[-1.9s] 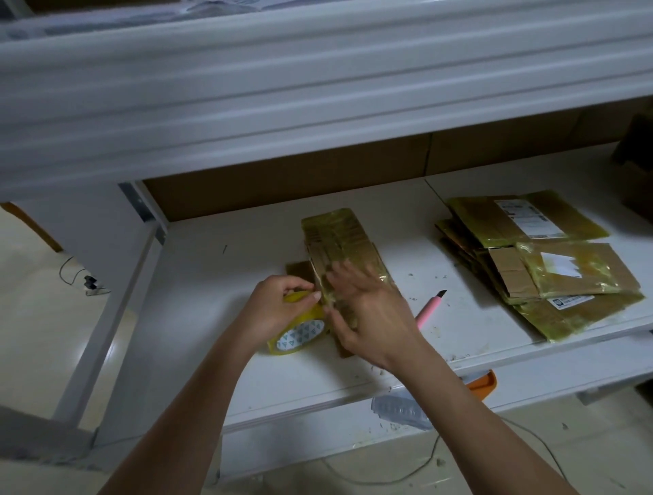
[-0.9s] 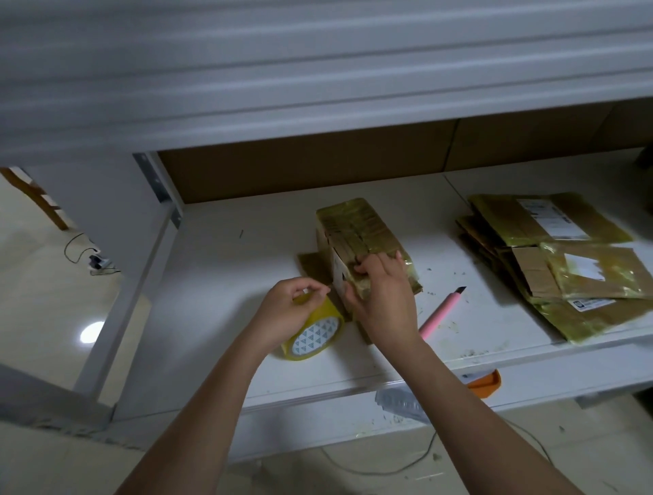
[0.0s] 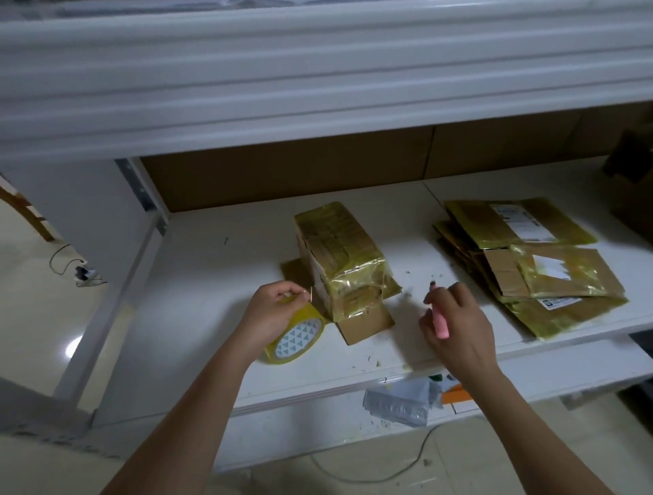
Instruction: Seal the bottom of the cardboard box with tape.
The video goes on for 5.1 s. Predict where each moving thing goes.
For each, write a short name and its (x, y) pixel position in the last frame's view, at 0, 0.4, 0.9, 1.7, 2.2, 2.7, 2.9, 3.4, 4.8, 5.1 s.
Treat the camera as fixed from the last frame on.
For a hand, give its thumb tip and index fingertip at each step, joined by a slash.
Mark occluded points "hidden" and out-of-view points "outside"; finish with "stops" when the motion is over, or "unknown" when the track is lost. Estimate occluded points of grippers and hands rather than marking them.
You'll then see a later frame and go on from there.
yellow tape roll: (295, 334) (290, 336) (285, 334) (289, 336) (276, 354) (230, 358) (182, 363) (199, 356) (196, 350) (196, 350)
pink utility knife: (439, 314) (349, 304) (354, 325) (421, 310) stops
left hand: (309, 289)/(310, 295) (302, 288)/(304, 298) (299, 290)/(300, 297) (303, 291)/(302, 299) (293, 312)/(299, 319) (234, 335)/(218, 355) (228, 334)/(189, 345) (217, 304)/(208, 305) (318, 290)/(323, 284) (296, 300)/(325, 279)
right hand: (429, 320)/(430, 307) (330, 286)/(329, 276) (338, 310)/(340, 316) (435, 317)/(426, 292) (297, 326)/(307, 337) (268, 322)/(282, 337) (257, 317)/(271, 331) (256, 343)/(270, 304) (356, 280)/(353, 266) (389, 287)/(355, 269)

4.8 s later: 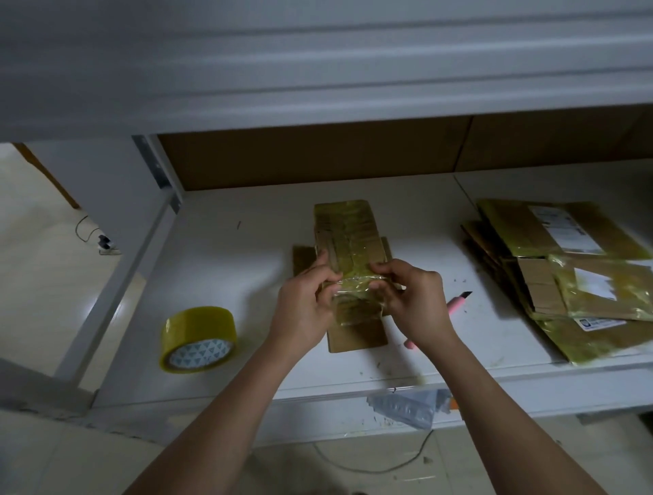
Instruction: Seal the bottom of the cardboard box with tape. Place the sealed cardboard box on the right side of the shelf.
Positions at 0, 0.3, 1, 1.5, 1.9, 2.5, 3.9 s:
small narrow taped cardboard box: (350, 265) (351, 265) (349, 267) (349, 265) (350, 264) (349, 266) (367, 244)
left hand: (331, 288)/(338, 282) (307, 297)/(340, 277) (337, 302)/(340, 282) (337, 282)/(339, 278) (337, 285)/(341, 276) (336, 283)/(343, 266) (333, 254)/(342, 262)
right hand: (374, 281)/(372, 266) (410, 292)/(374, 270) (376, 288)/(376, 267) (367, 278)/(375, 269) (361, 276)/(375, 268) (366, 272)/(374, 276) (385, 279)/(415, 208)

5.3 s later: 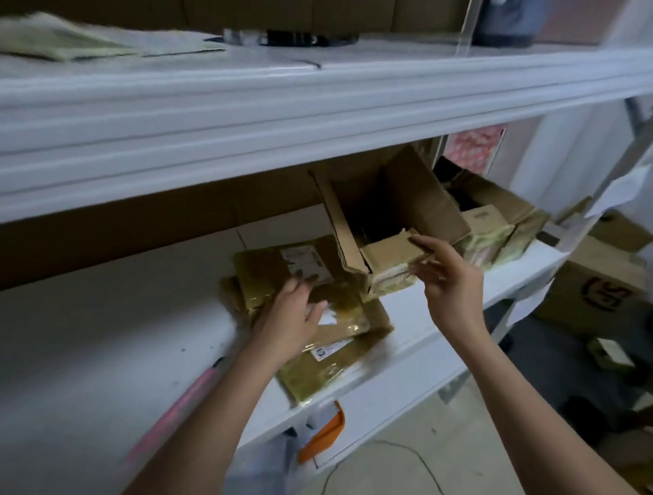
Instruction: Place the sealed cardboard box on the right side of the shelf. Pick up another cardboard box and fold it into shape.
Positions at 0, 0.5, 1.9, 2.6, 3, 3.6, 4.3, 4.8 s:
small narrow taped cardboard box: (388, 227) (414, 244) (387, 231) (371, 218) (367, 207) (367, 199) (373, 202) (373, 202)
cardboard box with white shipping label: (303, 291) (319, 290) (308, 292) (308, 292) (308, 292) (308, 292) (320, 290) (284, 292)
open cardboard box with printed flap: (480, 227) (480, 227) (435, 198) (424, 194) (413, 186) (406, 182) (414, 191) (414, 191)
flattened cardboard box with label: (329, 357) (380, 336) (373, 329) (373, 329) (373, 329) (373, 329) (356, 340) (330, 326)
left hand: (326, 299)/(317, 277) (377, 292)/(361, 271) (407, 249)/(397, 244) (389, 227)/(369, 225) (383, 213)/(363, 207) (378, 210)/(346, 201) (296, 276)/(267, 271) (215, 296)/(205, 277)
right hand: (422, 268)/(411, 238) (480, 269)/(462, 244) (458, 235)/(449, 204) (435, 224)/(439, 200) (421, 202)/(427, 189) (413, 205)/(419, 182) (352, 263)/(354, 271) (334, 244)/(336, 230)

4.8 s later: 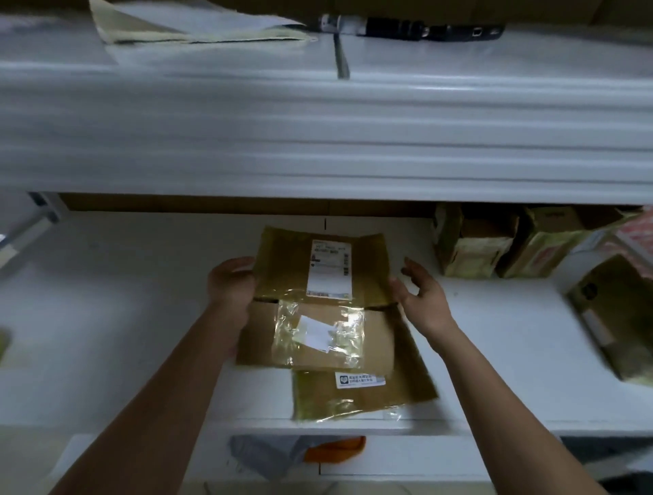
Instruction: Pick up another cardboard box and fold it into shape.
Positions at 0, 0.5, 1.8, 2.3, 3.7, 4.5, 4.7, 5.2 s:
cardboard box with white shipping label: (321, 302) (295, 281) (63, 280) (28, 290) (34, 311) (29, 300) (31, 297) (55, 298)
small flattened cardboard piece: hidden hidden (142, 198) (99, 205) (146, 268) stops
left hand: (257, 280)/(256, 259) (221, 288)/(221, 267) outside/(30, 217) outside/(13, 249) (0, 304)/(25, 261) outside/(10, 253) outside/(19, 246) (36, 292)/(48, 244)
right hand: (390, 273)/(403, 256) (361, 281)/(359, 255) (136, 258)/(139, 216) (51, 280)/(80, 251) (82, 257)/(89, 235) (86, 249)/(86, 227) (95, 248)/(93, 230) (117, 261)/(103, 228)

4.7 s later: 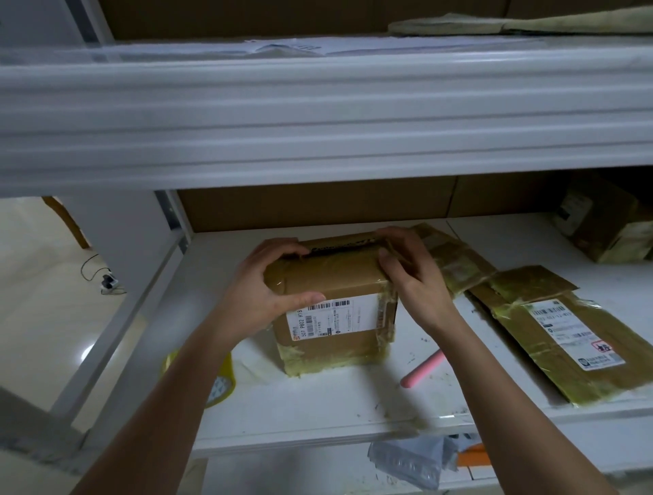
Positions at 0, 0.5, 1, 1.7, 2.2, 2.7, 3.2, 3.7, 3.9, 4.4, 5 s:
cardboard box with white shipping label: (333, 303) (345, 303) (345, 308) (340, 312) (338, 329) (338, 336) (338, 352) (342, 345) (345, 347) (348, 343) (337, 363)
left hand: (325, 299)/(313, 255) (345, 297)/(323, 252) (323, 270)/(324, 261) (317, 281)/(325, 259) (308, 278)/(315, 259) (305, 286)/(316, 287) (303, 335)/(316, 316) (308, 322)/(321, 311) (314, 320)/(314, 298) (312, 326)/(289, 279) (293, 349)/(285, 293)
right hand: (380, 251)/(374, 234) (401, 262)/(377, 232) (400, 266)/(379, 241) (401, 276)/(390, 267) (399, 276)/(381, 270) (394, 279)/(368, 283) (402, 327)/(379, 316) (404, 308)/(377, 302) (405, 311)/(381, 302) (402, 311)/(393, 281) (396, 326)/(405, 290)

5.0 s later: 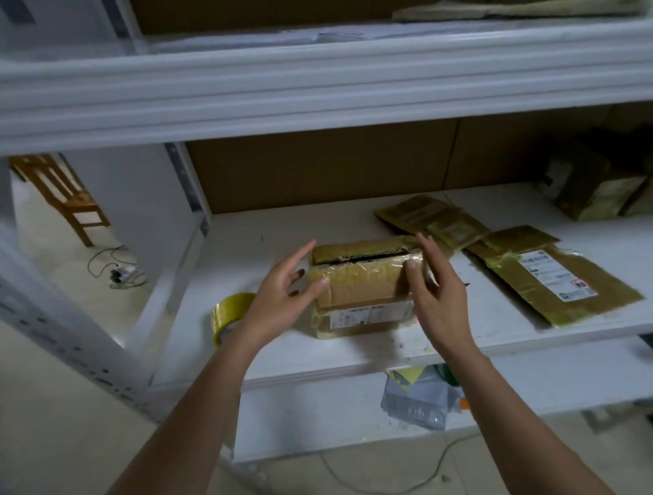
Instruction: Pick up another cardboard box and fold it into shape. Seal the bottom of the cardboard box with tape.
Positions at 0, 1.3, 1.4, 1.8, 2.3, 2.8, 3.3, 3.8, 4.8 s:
yellow tape roll: (235, 319) (235, 319) (235, 319) (235, 319) (235, 319) (235, 319) (234, 318) (235, 314) (207, 245)
cardboard box with white shipping label: (365, 287) (346, 271) stops
left hand: (330, 278)/(320, 237) (318, 254)/(312, 244) (318, 254)/(313, 243) (309, 253)/(311, 226) (291, 256)/(292, 227) (247, 310)/(241, 277) (230, 321)/(231, 291) (229, 312)/(233, 285) (188, 257)/(182, 214)
right hand: (410, 260)/(416, 232) (392, 248)/(385, 244) (390, 248)/(383, 244) (384, 252)/(392, 232) (382, 246)/(395, 222) (278, 308)/(261, 284) (286, 342)/(276, 312) (307, 334)/(298, 331) (291, 250)/(294, 232)

